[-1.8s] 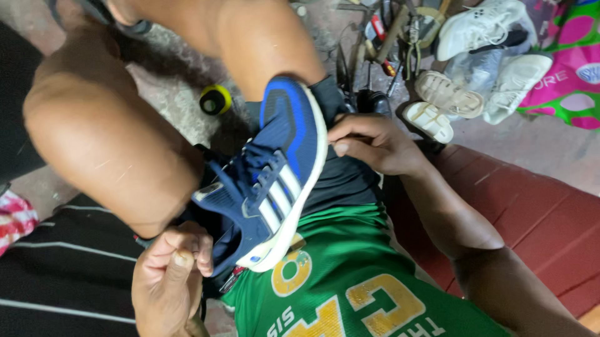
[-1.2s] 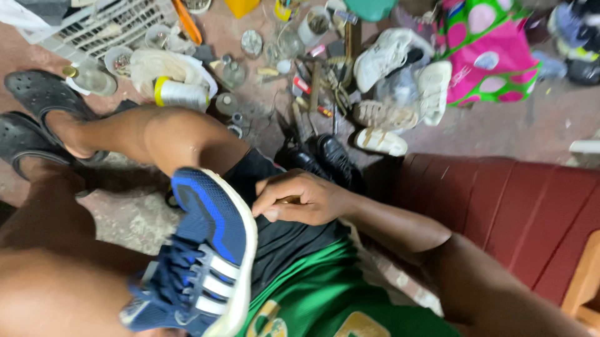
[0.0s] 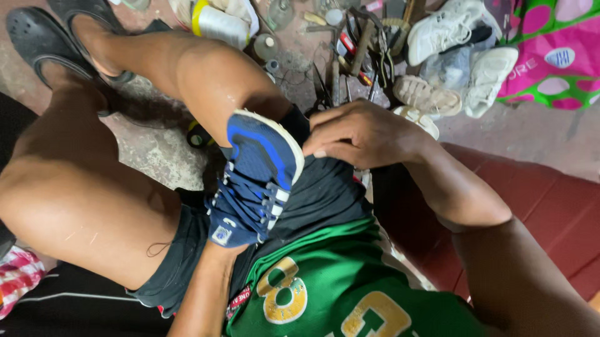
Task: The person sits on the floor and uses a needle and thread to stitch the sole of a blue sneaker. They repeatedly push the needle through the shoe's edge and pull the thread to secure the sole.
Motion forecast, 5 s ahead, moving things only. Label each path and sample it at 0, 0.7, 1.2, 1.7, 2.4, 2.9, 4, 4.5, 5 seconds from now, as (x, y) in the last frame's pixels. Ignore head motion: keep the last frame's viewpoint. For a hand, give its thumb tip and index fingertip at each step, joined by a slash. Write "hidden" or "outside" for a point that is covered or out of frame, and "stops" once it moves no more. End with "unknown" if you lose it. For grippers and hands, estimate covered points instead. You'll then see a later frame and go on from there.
blue sneaker with white stripes: (255, 180) (249, 187) (252, 180) (246, 183) (238, 191) (235, 173) (238, 175) (233, 173) (241, 170)
wooden-handled stitching awl: (336, 143) hidden hidden hidden hidden (344, 147) (329, 171) (324, 173) (320, 174)
thin dark thread: (159, 248) hidden hidden hidden hidden hidden (319, 172) (313, 181) (322, 175)
left hand: (238, 181)/(261, 170) (256, 197)/(267, 176) (230, 198)/(251, 183) (232, 204)/(247, 189) (213, 266)/(221, 246) (309, 186)/(301, 169) (312, 190)/(315, 135) (322, 183)/(312, 131) (317, 182)/(318, 136)
right hand: (320, 153)/(305, 153) (313, 161)/(301, 161) (318, 154)/(307, 150) (290, 169)/(323, 145) (333, 125)/(366, 123) (321, 162)/(356, 146) (312, 185)/(311, 174) (426, 55)/(454, 49) (321, 166)/(311, 154)

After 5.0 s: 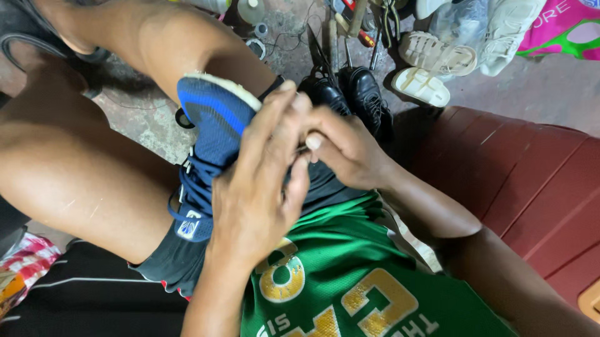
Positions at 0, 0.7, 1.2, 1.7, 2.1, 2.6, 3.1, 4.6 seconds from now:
blue sneaker with white stripes: (212, 150) (244, 136) (233, 141) (241, 134) (231, 139) (219, 155) (213, 161) (253, 157)
wooden-handled stitching awl: (307, 148) (292, 89) (290, 96) (288, 87) (286, 99) (293, 117) (285, 119) (286, 89)
left hand: (301, 158)/(293, 106) (166, 266)/(174, 261) (218, 212)/(213, 235) (158, 276)/(156, 283) (240, 213)/(237, 218) (220, 199)/(225, 204) (223, 209)/(209, 203) (265, 214)/(265, 202)
right hand: (308, 139)/(297, 126) (268, 99)/(265, 84) (265, 111)/(268, 95) (265, 104)/(268, 78) (258, 112)/(260, 84) (273, 152)/(260, 63) (264, 148)/(259, 114) (265, 102)/(254, 68)

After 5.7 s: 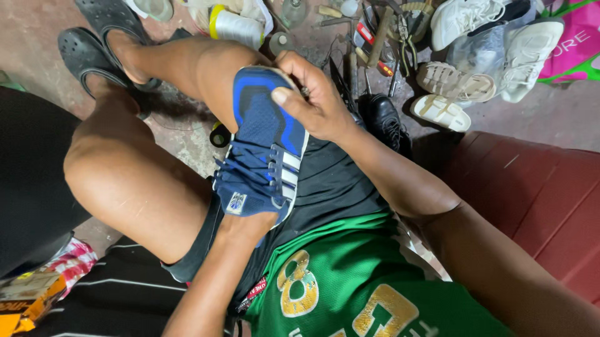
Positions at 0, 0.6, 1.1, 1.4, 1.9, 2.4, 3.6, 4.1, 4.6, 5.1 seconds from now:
blue sneaker with white stripes: (264, 150) (255, 224) (257, 233) (256, 233) (266, 225) (273, 220) (282, 215) (265, 210) (288, 194) (287, 189)
wooden-handled stitching awl: (304, 91) hidden hidden hidden (320, 170) (322, 161) (331, 149) (345, 147) (355, 137) (360, 136)
thin dark thread: hidden (278, 208) (278, 208) (278, 208) (278, 208) (278, 208) hidden hidden (151, 241) (116, 254)
left hand: (254, 138)/(248, 122) (261, 201)/(256, 183) (270, 219)/(264, 196) (271, 230)/(266, 205) (282, 259)/(281, 228) (292, 250)/(291, 219) (277, 243)/(282, 226) (248, 244)/(254, 229) (85, 266)/(83, 257) (231, 244)/(222, 245)
right hand: (275, 97)/(277, 88) (345, 125)/(327, 125) (307, 197)/(285, 191) (314, 193)/(286, 192) (328, 170)/(305, 170) (323, 159)/(303, 160) (315, 157)/(314, 156) (326, 155)/(319, 153) (339, 148)/(335, 148) (351, 147)/(346, 146)

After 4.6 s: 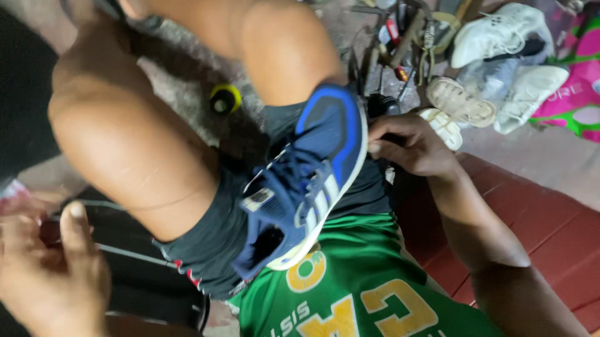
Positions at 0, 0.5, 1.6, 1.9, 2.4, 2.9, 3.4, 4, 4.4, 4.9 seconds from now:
blue sneaker with white stripes: (305, 183) (313, 176) (272, 173) (282, 164) (276, 182) (275, 181) (272, 168) (267, 172) (264, 167) (257, 168)
wooden-handled stitching awl: (389, 139) (391, 140) hidden hidden hidden hidden hidden hidden (357, 130) (402, 111)
thin dark thread: (164, 203) (149, 211) hidden hidden hidden hidden hidden hidden hidden hidden
left hand: (65, 217)/(61, 206) (244, 223)/(234, 222) (253, 218)/(257, 210) (274, 210)/(280, 198) (282, 192)/(286, 183) (289, 199)/(293, 191) (291, 187)/(294, 179) (267, 199)/(269, 192) (263, 196)/(264, 188) (223, 243)/(226, 227)
right hand: (369, 146)/(366, 146) (380, 149)/(373, 147) (378, 164)/(367, 158) (384, 145)/(371, 139) (379, 154)/(367, 144) (376, 144)/(358, 137) (357, 144)/(352, 135) (358, 152)/(356, 137) (342, 150)/(381, 131) (384, 114)/(414, 120)

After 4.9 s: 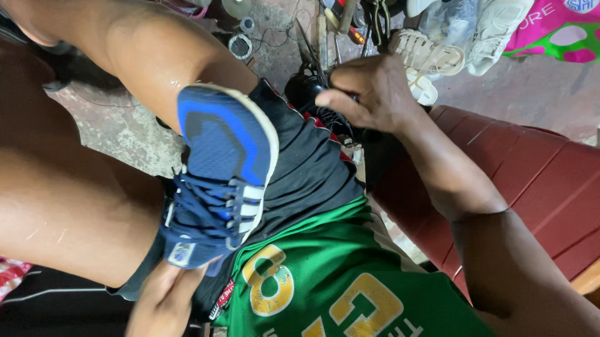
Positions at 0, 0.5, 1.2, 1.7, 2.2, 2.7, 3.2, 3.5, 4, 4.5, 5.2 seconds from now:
blue sneaker with white stripes: (220, 178) (211, 162) (199, 145) (205, 166) (206, 168) (229, 182) (237, 159) (237, 153) stops
wooden-handled stitching awl: (342, 94) (330, 128) (342, 127) (339, 123) (335, 119) (332, 115) (298, 105) (301, 101) (297, 103) (297, 107) (298, 111)
thin dark thread: hidden hidden (308, 140) (303, 159) hidden hidden hidden hidden hidden hidden hidden
left hand: (197, 264)/(198, 247) (294, 156)/(293, 133) (266, 170)/(261, 114) (319, 175)/(293, 107) (320, 166)/(282, 94) (159, 269)/(168, 262) (186, 238)/(181, 274) (157, 268)/(158, 272) (203, 250)/(197, 279) (149, 305)/(149, 318) (225, 214)/(223, 220)
right hand: (322, 102)/(359, 99) (310, 145)/(347, 127) (317, 145)/(320, 142) (340, 93)/(341, 92) (360, 133)/(341, 101) (317, 141)/(303, 83) (275, 118)/(272, 99) (283, 111)/(277, 89) (277, 116)/(271, 92) (278, 111)/(279, 85) (271, 129)/(274, 103)

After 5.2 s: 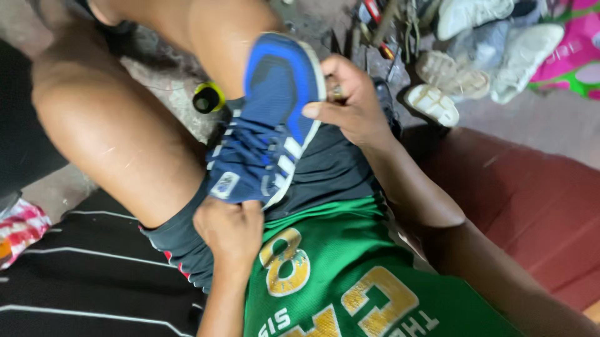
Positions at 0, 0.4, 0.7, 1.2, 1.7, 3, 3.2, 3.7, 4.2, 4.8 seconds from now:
blue sneaker with white stripes: (269, 124) (253, 134) (247, 138) (247, 143) (259, 143) (251, 156) (235, 174) (238, 189) (242, 176) (288, 157)
wooden-handled stitching awl: (335, 93) (344, 106) (340, 95) (367, 67) hidden (366, 132) (353, 113) (270, 223) (281, 200) (321, 160)
left hand: (250, 187)/(247, 193) (240, 178)/(246, 183) (237, 185)/(239, 186) (245, 195)/(250, 197) (265, 199)/(261, 192) (299, 208)/(196, 82) (264, 237)/(182, 104) (264, 256)/(191, 124) (285, 234)/(190, 111) (318, 176)/(247, 81)
right hand: (307, 108)/(313, 83) (323, 140)/(318, 59) (308, 139)/(305, 58) (345, 77)/(348, 88) (273, 120)/(305, 116) (384, 112)/(341, 149) (358, 110)/(335, 99) (304, 219)/(271, 215) (319, 201)/(289, 193) (351, 166)/(329, 153)

